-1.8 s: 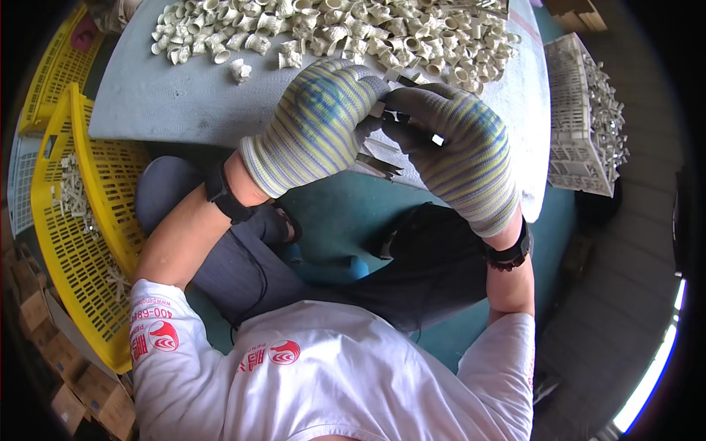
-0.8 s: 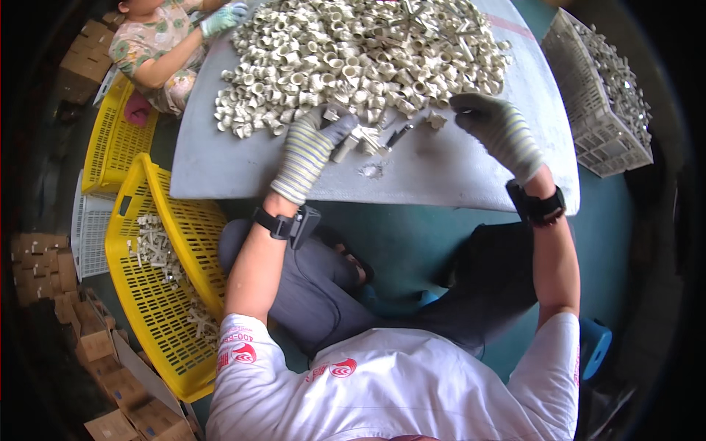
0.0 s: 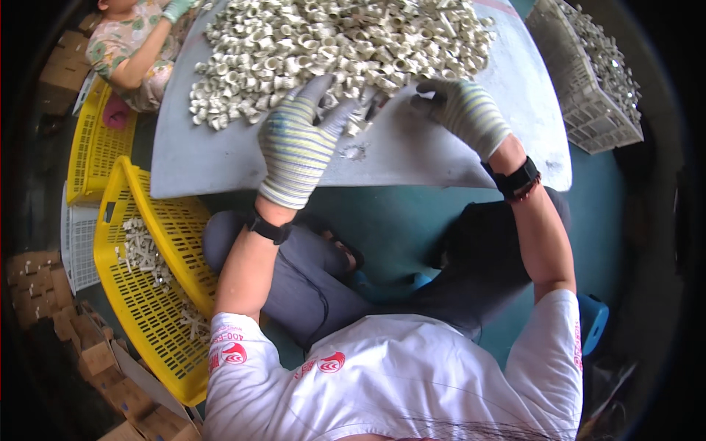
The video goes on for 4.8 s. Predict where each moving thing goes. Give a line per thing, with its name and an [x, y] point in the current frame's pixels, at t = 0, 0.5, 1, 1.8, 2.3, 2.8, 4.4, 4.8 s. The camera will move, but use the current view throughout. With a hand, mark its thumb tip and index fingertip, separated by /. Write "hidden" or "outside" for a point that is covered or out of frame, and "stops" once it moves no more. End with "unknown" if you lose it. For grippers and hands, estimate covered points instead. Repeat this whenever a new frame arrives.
star-shaped rack with metal prongs: [351, 110] [352, 110] [350, 110] [351, 128] [373, 133] [376, 122] [351, 129] [367, 126]
small white plastic cap: [423, 96] [436, 90] [431, 97] [423, 107] [400, 99] [408, 103] hidden hidden
small white plastic cap: hidden hidden hidden hidden hidden hidden [466, 90] [411, 90]
left hand: [353, 105]/[329, 77] [333, 96]/[313, 80] [331, 99]/[317, 83] [337, 105]/[327, 94] [367, 121]/[365, 105] [378, 133]/[371, 102] [361, 139]/[342, 103] [360, 123]/[354, 96]
right hand: [422, 99]/[424, 93] [445, 86]/[437, 73] [439, 103]/[429, 89] [428, 104]/[410, 94] [405, 112]/[393, 87] [415, 114]/[402, 94] [467, 93]/[465, 86] [420, 98]/[409, 79]

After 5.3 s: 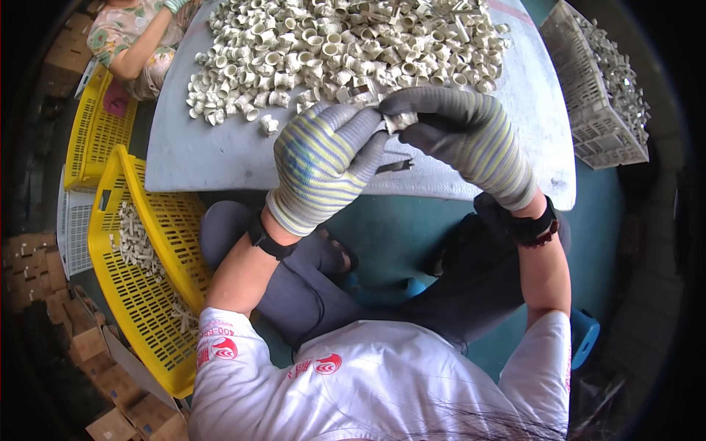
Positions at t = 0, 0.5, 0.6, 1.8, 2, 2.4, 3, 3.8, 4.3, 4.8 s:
star-shaped rack with metal prongs: [377, 138] [374, 129] [377, 130] [390, 136] [394, 133] [363, 112] [373, 121] [366, 129] [384, 133] [386, 147]
small white plastic cap: hidden hidden hidden hidden hidden hidden [460, 103] [424, 110] [418, 115] [412, 126]
left hand: [375, 137]/[370, 116] [373, 139]/[364, 115] [375, 138]/[365, 115] [391, 140]/[390, 127] [394, 138]/[391, 125] [360, 120]/[336, 96] [388, 153]/[376, 107] [363, 124]/[349, 91] [382, 138]/[375, 110] [385, 149]/[380, 127]
right hand: [409, 131]/[392, 107] [415, 129]/[398, 108] [412, 128]/[397, 107] [395, 147]/[396, 124] [402, 142]/[402, 122] [479, 85]/[485, 74] [462, 104]/[459, 96] [435, 112]/[433, 102] [430, 124]/[413, 101] [425, 131]/[407, 111]

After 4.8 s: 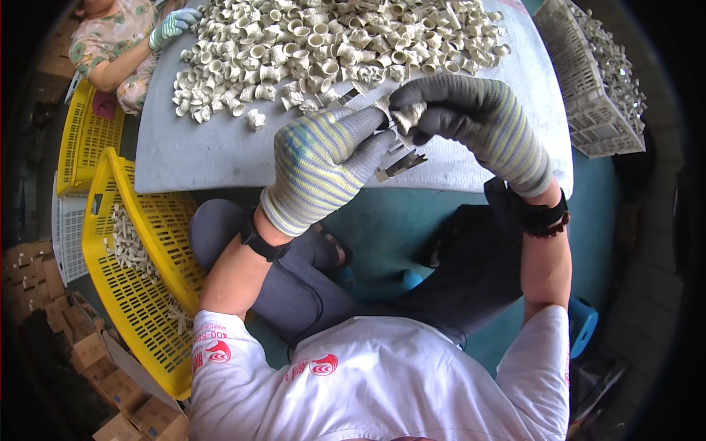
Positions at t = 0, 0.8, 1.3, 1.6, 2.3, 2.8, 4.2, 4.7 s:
star-shaped rack with metal prongs: [381, 138] [391, 138] [387, 136] [393, 141] [354, 104] [355, 105] [377, 138] [381, 122]
small white plastic cap: [407, 116] [394, 116] [396, 129] hidden hidden hidden hidden hidden
small white plastic cap: hidden hidden hidden hidden hidden hidden [402, 123] [403, 99]
left hand: [379, 140]/[374, 118] [387, 138]/[375, 115] [383, 144]/[384, 117] [385, 153]/[394, 127] [335, 98]/[310, 63] [366, 110]/[347, 73] [383, 146]/[376, 119] [368, 131]/[354, 108]
right hand: [421, 121]/[402, 101] [409, 116]/[395, 98] [407, 142]/[393, 118] [417, 145]/[396, 121] [458, 66]/[458, 53] [447, 88]/[445, 79] [409, 135]/[394, 109] [408, 113]/[389, 82]

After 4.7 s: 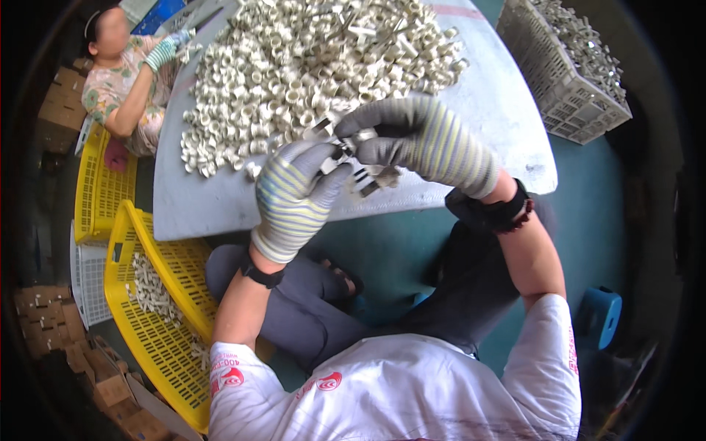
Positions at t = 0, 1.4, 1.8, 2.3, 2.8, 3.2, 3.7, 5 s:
star-shaped rack with metal prongs: [344, 160] [354, 133] [354, 133] [374, 120] [429, 61] [422, 69] stops
star-shaped rack with metal prongs: [370, 29] [371, 39] [326, 88] [220, 143] [306, 161] [314, 175] [325, 180] [337, 173]
small white plastic cap: hidden hidden hidden hidden [361, 130] [358, 130] [353, 140] [364, 153]
left hand: [340, 169]/[326, 152] [302, 139]/[278, 99] [306, 112]/[270, 86] [198, 132]/[204, 125] [310, 139]/[285, 117] [307, 153]/[292, 136] [335, 172]/[323, 150] [342, 184]/[335, 166]
right hand: [366, 148]/[349, 124] [421, 29]/[397, 29] [361, 72]/[352, 68] [377, 104]/[355, 79] [433, 39]/[429, 29] [397, 129]/[367, 122] [362, 146]/[347, 130] [372, 164]/[357, 146]

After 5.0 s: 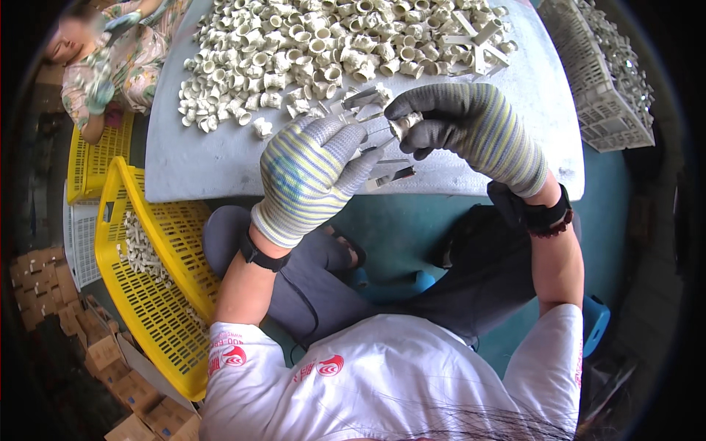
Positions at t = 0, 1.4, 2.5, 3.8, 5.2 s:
star-shaped rack with metal prongs: [366, 143] [351, 150] [357, 157] [349, 167] [352, 163]
small white plastic cap: hidden [420, 114] [399, 129] [387, 150] hidden
left hand: [369, 156]/[364, 135] [365, 151]/[347, 122] [367, 151]/[362, 132] [347, 175]/[336, 99] [359, 145]/[351, 121]
right hand: [412, 140]/[395, 116] [419, 107]/[399, 94] [413, 134]/[388, 112] [400, 159]/[380, 136] [414, 118]/[404, 104]

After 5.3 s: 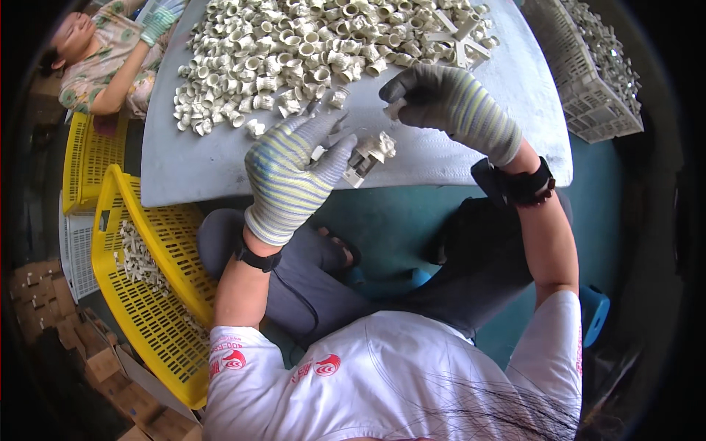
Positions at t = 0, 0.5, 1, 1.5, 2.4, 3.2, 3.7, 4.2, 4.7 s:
star-shaped rack with metal prongs: [342, 158] [346, 156] [349, 162] [357, 151] [338, 152] [334, 157] stops
small white plastic cap: [395, 109] [378, 108] [366, 129] [377, 127] [374, 139] [369, 156] [369, 159] [370, 160] [372, 164]
small white plastic cap: hidden hidden hidden hidden hidden [410, 103] [376, 115] [373, 124] [369, 124]
left hand: [346, 140]/[337, 117] [351, 141]/[339, 123] [355, 145]/[346, 129] [362, 153]/[349, 131] [352, 141]/[344, 116] [346, 144]/[342, 117] [351, 145]/[347, 120] [351, 150]/[348, 130] [350, 153]/[344, 134]
right hand: [399, 113]/[388, 99] [386, 116]/[371, 84] [379, 141]/[352, 104] [397, 134]/[368, 121] [406, 62]/[401, 55] [412, 104]/[416, 103] [388, 129]/[365, 116] [380, 135]/[359, 104] [378, 138]/[357, 99]

